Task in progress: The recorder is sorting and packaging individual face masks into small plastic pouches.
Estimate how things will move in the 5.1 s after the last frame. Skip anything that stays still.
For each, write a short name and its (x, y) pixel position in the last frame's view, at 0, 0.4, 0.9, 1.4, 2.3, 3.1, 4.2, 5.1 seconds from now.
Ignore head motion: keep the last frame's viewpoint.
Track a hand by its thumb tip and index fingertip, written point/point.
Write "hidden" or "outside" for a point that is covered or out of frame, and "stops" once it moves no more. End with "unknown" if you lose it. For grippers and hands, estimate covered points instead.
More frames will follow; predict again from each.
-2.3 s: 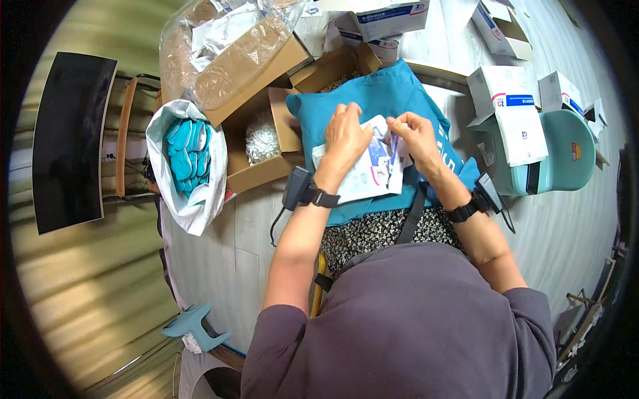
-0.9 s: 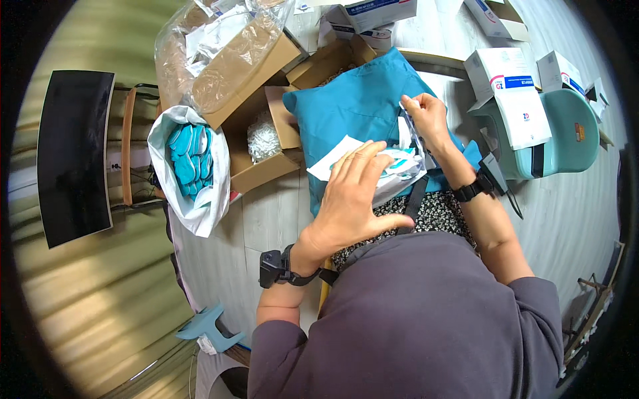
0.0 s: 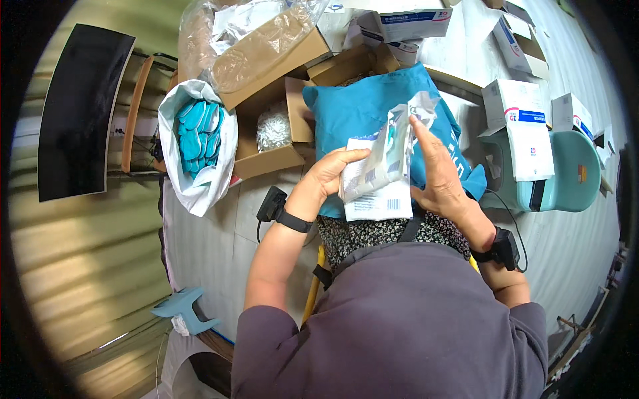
bunch of white plastic mask pouches: (384, 165) (384, 176) (389, 151) (451, 103) (471, 115) (500, 124) (508, 114) (471, 26)
teal folded face mask: hidden hidden hidden hidden hidden hidden (468, 139) (395, 149)
teal folded face mask: hidden hidden hidden hidden (407, 140) (437, 116) (416, 124) hidden
teal folded face mask: hidden hidden hidden (386, 104) (366, 95) (389, 127) hidden (372, 180)
left hand: (366, 150)/(377, 148) (365, 161)/(368, 150) (343, 135)/(368, 147) (357, 109)/(373, 104) (389, 103)/(396, 112) (441, 159)/(428, 114) (469, 173)/(450, 104) (382, 145)/(378, 146)
right hand: (414, 184)/(416, 124) (402, 201)/(370, 167) (434, 159)/(422, 150) (494, 112)/(492, 108) (487, 113)/(481, 106) (492, 126)/(480, 116) (482, 97)/(476, 96) (473, 46)/(467, 40)

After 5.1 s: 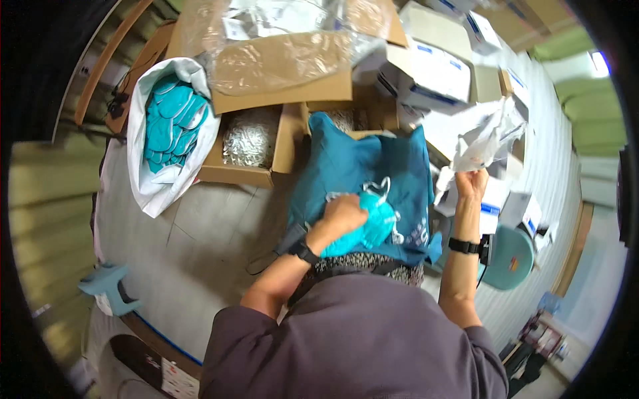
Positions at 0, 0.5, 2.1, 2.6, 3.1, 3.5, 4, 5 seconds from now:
bunch of white plastic mask pouches: (487, 138) outside hidden hidden hidden hidden hidden hidden
teal folded face mask: (373, 217) (372, 215) (325, 231) (344, 217) (413, 204) (430, 160) (440, 152) (469, 153)
teal folded face mask: hidden hidden hidden hidden (365, 226) (379, 203) stops
teal folded face mask: (344, 239) hidden hidden (334, 272) (385, 248) (398, 254) stops
left hand: (364, 211)/(357, 207) (356, 213)/(351, 211) (314, 242)/(314, 245) (323, 226)/(327, 224) (390, 192)/(392, 198) (404, 202)/(398, 182) (408, 170)/(402, 162) (407, 179)/(409, 197)
right hand: (478, 155)/(476, 147) (392, 5)/(372, 13) (398, 222)/(408, 196) (403, 217)/(400, 206) (435, 192)/(430, 192) (451, 179)/(443, 169) (441, 180)/(443, 169) (460, 168)/(457, 170)

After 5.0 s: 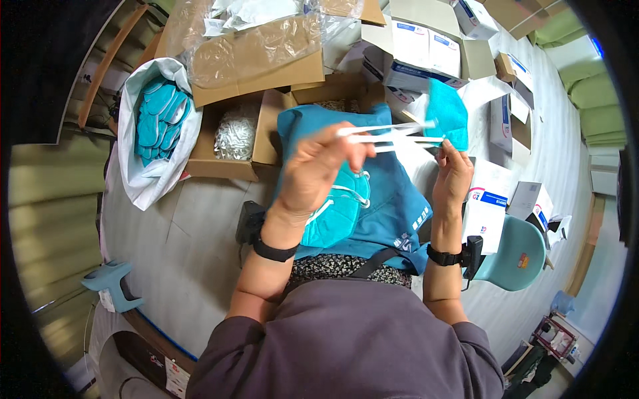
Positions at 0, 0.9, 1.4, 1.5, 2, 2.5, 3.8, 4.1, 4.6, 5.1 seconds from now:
teal folded face mask: (446, 116) (364, 154) (382, 161) (387, 162) (396, 197) (389, 196) (361, 214) (351, 211) (357, 224) (357, 224)
teal folded face mask: (344, 195) (344, 195) (344, 195) (344, 195) (344, 195) (344, 195) (350, 182) (342, 137) (371, 146) (396, 119)
left hand: (349, 139)/(361, 163) (382, 161)/(388, 184) (396, 177)/(395, 199) (394, 182)/(393, 203) (375, 185)/(387, 200) (359, 177)/(375, 176) (339, 186)/(329, 183) (331, 136)/(326, 132) (361, 122)/(353, 116) (385, 149)/(379, 154)
right hand: (447, 142)/(443, 145) (395, 168)/(399, 170) (425, 133)/(442, 157) (428, 131)/(444, 155) (399, 139)/(419, 153) (396, 150)/(411, 160) (355, 272)/(384, 263) (331, 258)/(336, 250) (416, 148)/(412, 146) (442, 125)/(429, 130)

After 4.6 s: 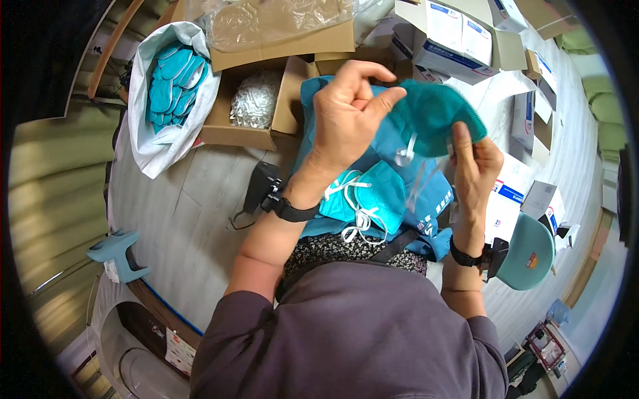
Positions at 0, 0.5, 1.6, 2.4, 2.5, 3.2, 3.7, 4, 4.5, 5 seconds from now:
teal folded face mask: (431, 118) (449, 95) (462, 105) (417, 129) (416, 131) (433, 138) (388, 122) (379, 134) (368, 132) (368, 132)
teal folded face mask: (342, 198) (342, 198) (342, 198) (342, 198) (342, 198) (342, 198) (342, 198) (339, 198) (303, 140) (401, 120)
left hand: (402, 95)/(393, 87) (421, 127)/(414, 132) (383, 162)/(404, 179) (407, 145)/(404, 173) (412, 144)/(409, 169) (391, 180)/(392, 201) (322, 140)/(339, 149) (333, 174)/(325, 183) (274, 135)/(281, 137) (354, 135)/(358, 135)
right hand: (455, 130)/(449, 127) (481, 110)/(467, 114) (465, 119)/(457, 131) (411, 158)/(413, 151) (410, 152)/(421, 152) (453, 110)/(461, 125) (406, 149)/(418, 154) (382, 176)/(377, 161) (368, 173)/(369, 148) (430, 129)/(436, 125)

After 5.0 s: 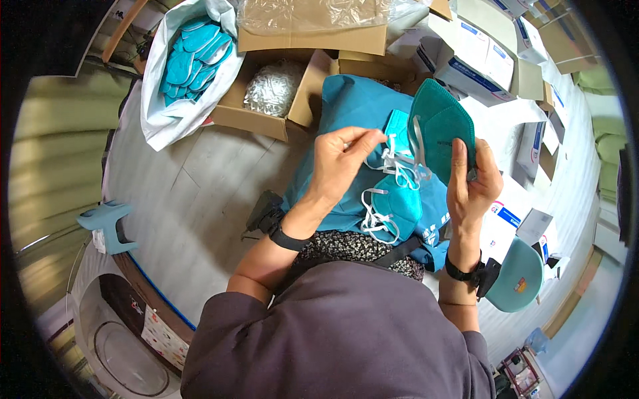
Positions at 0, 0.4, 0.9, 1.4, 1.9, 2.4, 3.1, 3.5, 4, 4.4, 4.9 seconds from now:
teal folded face mask: (441, 128) (449, 132) (475, 138) (464, 139) (460, 136) (479, 148) (433, 144) (430, 151) (415, 160) (408, 160) (410, 149)
left hand: (379, 136)/(383, 137) (418, 153)/(417, 154) (376, 143)/(380, 149) (427, 135)/(424, 131) (431, 177)/(420, 176) (326, 133)/(347, 148) (419, 150)/(415, 171) (415, 160)/(405, 182) (370, 178)/(362, 198) (354, 154)/(370, 155) (344, 91)/(354, 96)
right hand: (455, 142)/(461, 139) (457, 145)/(456, 140) (496, 149)/(492, 142) (483, 147)/(482, 144) (481, 140)/(473, 140) (487, 150)/(479, 147) (413, 159)/(410, 137) (450, 150)/(450, 147) (443, 143)/(442, 139) (413, 158)/(413, 156) (408, 176)/(408, 178)

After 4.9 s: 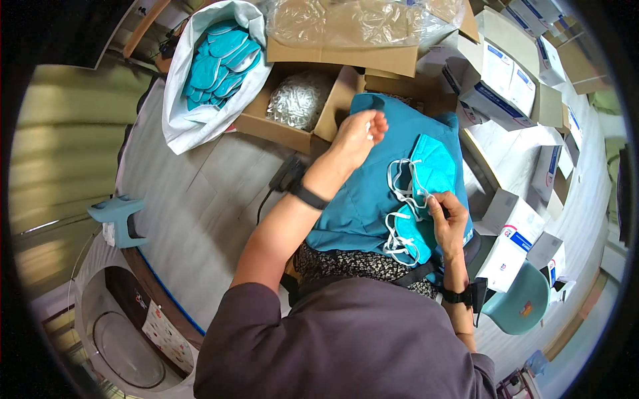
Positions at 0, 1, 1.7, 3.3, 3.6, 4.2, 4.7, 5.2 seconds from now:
teal folded face mask: (433, 174) (437, 187) (446, 175) (415, 189) (415, 191) (402, 188) (383, 142) (382, 196)
left hand: (372, 112)/(381, 117) (413, 171)/(400, 157) (429, 184)/(424, 181) (395, 190)/(399, 177) (393, 210)/(386, 189) (389, 202)/(376, 206) (382, 167)/(374, 159) (370, 219)/(364, 211)
right hand: (430, 200)/(429, 202) (424, 211)/(434, 224) (429, 192)/(438, 191) (437, 199)/(448, 173) (428, 194)/(431, 192) (434, 179)/(442, 180) (402, 202)/(407, 164) (442, 174)/(444, 184)

